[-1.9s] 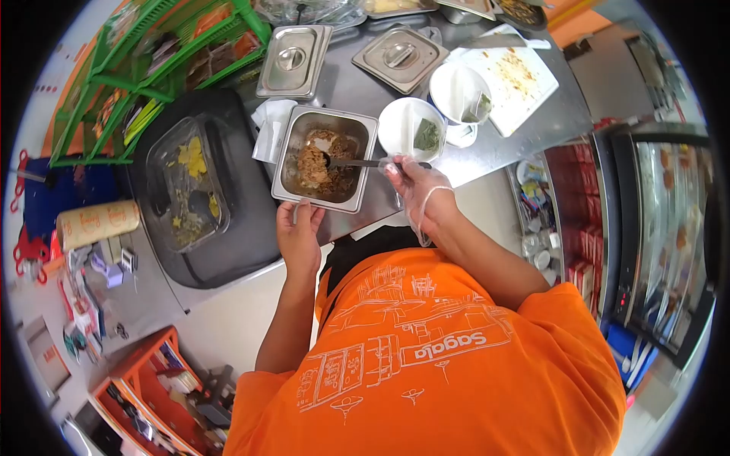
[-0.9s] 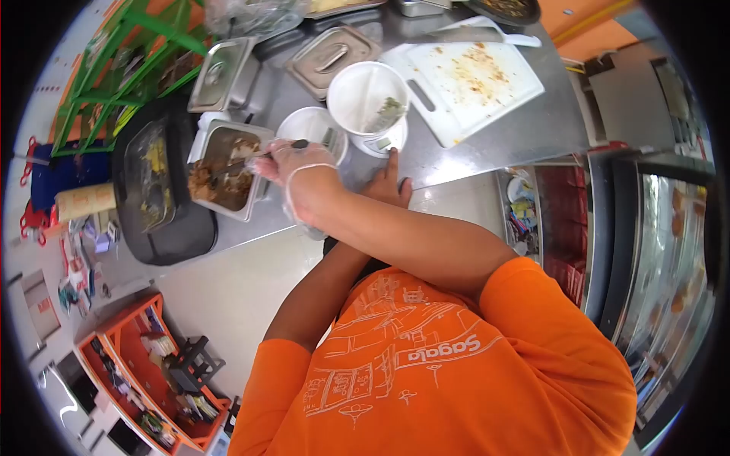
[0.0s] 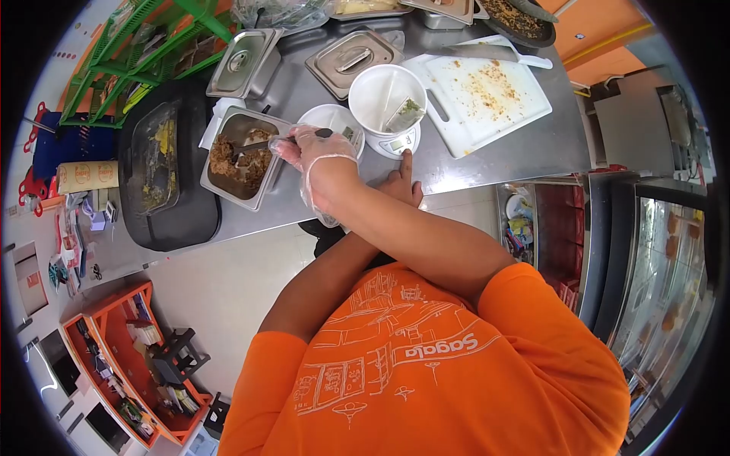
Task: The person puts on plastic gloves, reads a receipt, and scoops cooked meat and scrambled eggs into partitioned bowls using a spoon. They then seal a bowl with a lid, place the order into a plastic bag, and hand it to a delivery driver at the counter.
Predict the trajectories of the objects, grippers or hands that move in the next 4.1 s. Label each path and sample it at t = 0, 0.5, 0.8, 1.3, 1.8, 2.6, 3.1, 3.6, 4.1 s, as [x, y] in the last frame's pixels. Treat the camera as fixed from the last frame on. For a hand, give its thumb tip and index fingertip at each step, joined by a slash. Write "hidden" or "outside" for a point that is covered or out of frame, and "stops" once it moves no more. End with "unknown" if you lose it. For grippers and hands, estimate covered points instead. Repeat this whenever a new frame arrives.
black long-handled spoon: [265, 144] [265, 145] [263, 148] [260, 154] [258, 157] [264, 152] [263, 150] [287, 104] [424, 90]
round partitioned paper bowl: [331, 131] [331, 131] [331, 131] [327, 135] [312, 139] stops
left hand: [418, 187]/[403, 154] [419, 187]/[403, 154] [420, 186]/[403, 152] [385, 177]/[354, 148] [401, 183]/[401, 156] [405, 179]/[408, 152] [403, 180]/[405, 154] [400, 183]/[401, 161] [397, 175]/[399, 159]
right hand: [302, 127]/[290, 135] [301, 127]/[290, 136] [299, 129]/[288, 138] [291, 135]/[283, 145] [291, 140]/[279, 148] [295, 136]/[285, 146] [294, 135]/[283, 144] [356, 92]/[345, 95] [474, 102]/[472, 97]

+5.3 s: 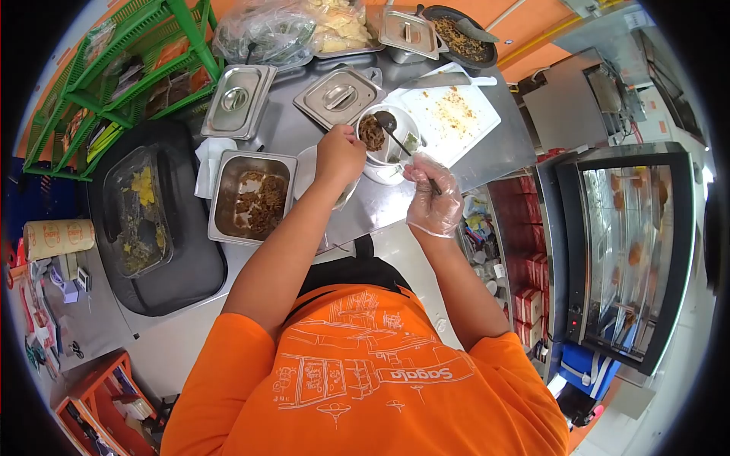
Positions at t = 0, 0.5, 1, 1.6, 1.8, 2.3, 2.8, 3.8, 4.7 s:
black long-handled spoon: [406, 150] [448, 130] [357, 170] [263, 212] [277, 238] [291, 210] [404, 137] [437, 133] [416, 141]
left hand: [357, 141]/[351, 132] [303, 144]/[292, 125] [211, 219]/[200, 205] [215, 236]/[216, 228] [219, 241]/[219, 233] stops
right hand: [420, 171]/[421, 165] [489, 164]/[483, 162] [410, 167]/[398, 169] [284, 224]/[273, 221] [294, 242]/[290, 240] [342, 202]/[333, 202] [458, 160]/[446, 153] [478, 141]/[468, 139] [443, 148]/[434, 144]

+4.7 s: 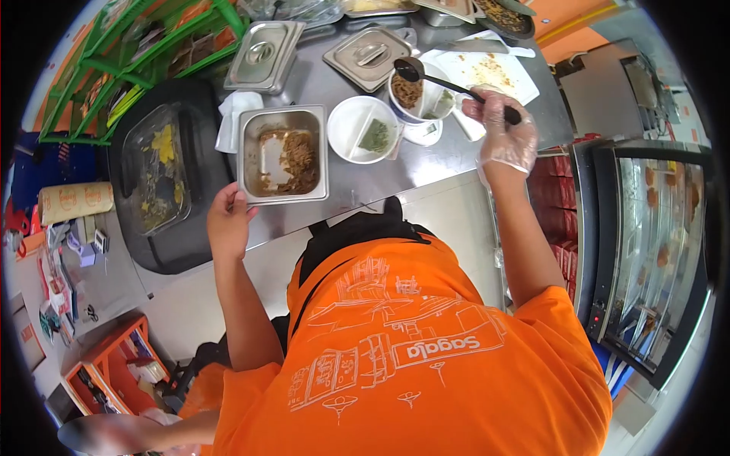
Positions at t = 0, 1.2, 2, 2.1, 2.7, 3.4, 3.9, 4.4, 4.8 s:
black long-handled spoon: [454, 88] [311, 166] [326, 160] [321, 166] [294, 163] [327, 179] [313, 181] stops
round partitioned paper bowl: [422, 93] [422, 93] [422, 93] [422, 93] [422, 93] [422, 93] [422, 93] [422, 91] [463, 87]
left hand: [240, 194]/[240, 186] [248, 207]/[248, 198] [254, 208]/[254, 199] [254, 207]/[255, 199] [252, 212]/[253, 203] [251, 211]/[251, 201] [244, 212]/[241, 204] [281, 223]/[261, 212] [395, 224]/[393, 212]
right hand: [483, 98]/[472, 95] [343, 189]/[322, 188] [343, 181]/[340, 169] [328, 186]/[323, 173] [316, 186]/[306, 180] [357, 167]/[345, 171] [386, 191]/[386, 175] [452, 86]/[452, 92] [491, 96]/[491, 104]

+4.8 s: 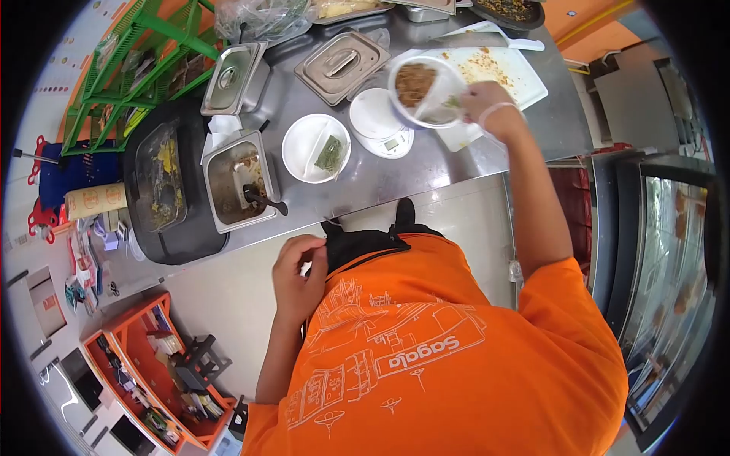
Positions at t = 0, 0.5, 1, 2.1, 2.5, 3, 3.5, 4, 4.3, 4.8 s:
open square steel pan of meat: [240, 181] [240, 181] [240, 181] [240, 181] [240, 181] [245, 189] [221, 148] [248, 140] [253, 139] [263, 146]
black long-handled spoon: [265, 199] [265, 199] [265, 199] [265, 199] [265, 199] [263, 216] [243, 208] [289, 185] [288, 181] [271, 208]
round partitioned paper bowl: [428, 92] [540, 138] stops
round partitioned paper bowl: [316, 148] [317, 148] [376, 103] [386, 108] stops
left hand: [319, 249]/[318, 239] [321, 173]/[321, 173] [363, 129]/[365, 132] [359, 158]/[352, 143] [238, 239]/[242, 234] [232, 232]/[239, 229] [219, 219]/[226, 207] [234, 210]/[241, 200] [242, 211]/[247, 201] [253, 215]/[257, 206]
right hand: [462, 100]/[467, 109] [557, 152]/[551, 158] [532, 138]/[533, 136] [422, 154]/[419, 140] [284, 230]/[291, 202] [267, 242]/[241, 230] [246, 247]/[243, 243] [278, 224]/[286, 198] [313, 234]/[298, 208] [274, 235]/[272, 231]

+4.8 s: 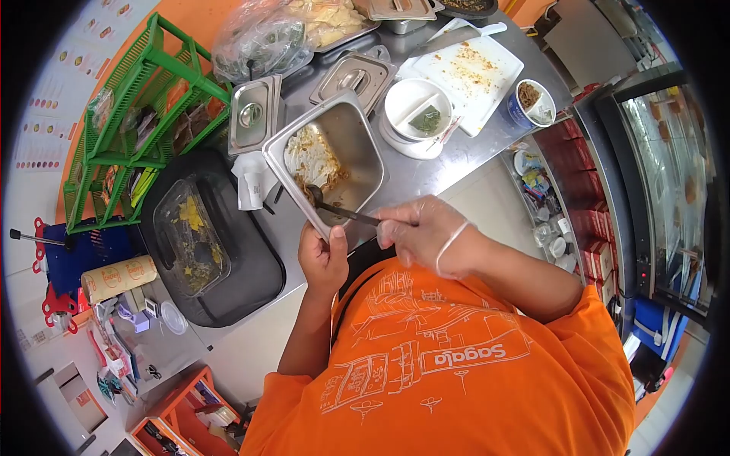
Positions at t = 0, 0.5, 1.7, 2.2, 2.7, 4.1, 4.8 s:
open square steel pan of meat: [325, 163] [324, 140] [314, 145] [309, 165] [305, 166] [314, 149] [325, 146]
black long-handled spoon: [356, 217] [385, 166] [439, 83] [417, 80] [435, 77] [326, 180] [366, 165]
left hand: [335, 230]/[334, 222] [320, 200]/[324, 196] [308, 201]/[315, 196] [301, 218]/[308, 213] [298, 223]/[301, 213] [308, 223]/[310, 205] [330, 218]/[331, 205]
right hand: [387, 229]/[375, 231] [434, 188]/[423, 180] [461, 76]/[466, 80] [430, 79]/[435, 76] [463, 74]/[464, 72] [386, 212]/[349, 172] [409, 229]/[394, 191]

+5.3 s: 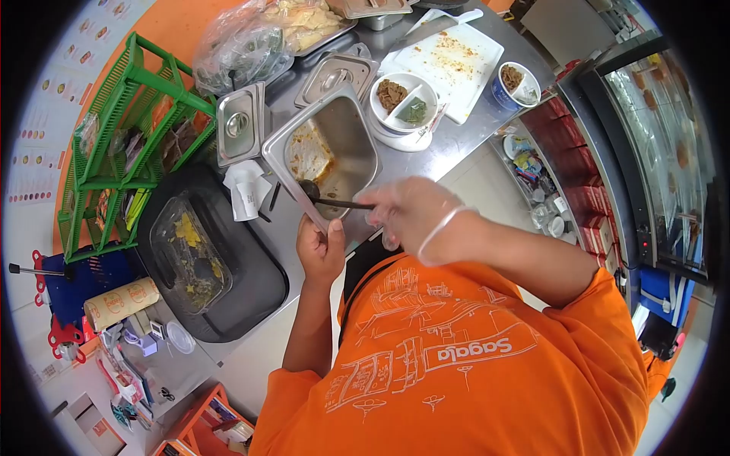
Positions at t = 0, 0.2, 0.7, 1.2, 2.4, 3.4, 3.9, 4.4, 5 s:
black long-handled spoon: [351, 204] [359, 182] [439, 99] [443, 93] [561, 81] [533, 82] [530, 82] [540, 89] hidden
left hand: [335, 222]/[335, 215] [329, 222]/[329, 215] [318, 212]/[320, 209] [320, 214]/[322, 209] [441, 192]/[440, 197] [511, 91]/[501, 87] [510, 92]/[501, 87] [511, 93]/[499, 83] [529, 107]/[522, 109]
right hand: [386, 215]/[369, 204] [408, 188]/[389, 185] [485, 133]/[466, 109] [492, 126]/[468, 103] [582, 92]/[576, 90] [550, 95]/[543, 87] [548, 90]/[545, 87] [560, 101]/[555, 99] [544, 95]/[513, 66]

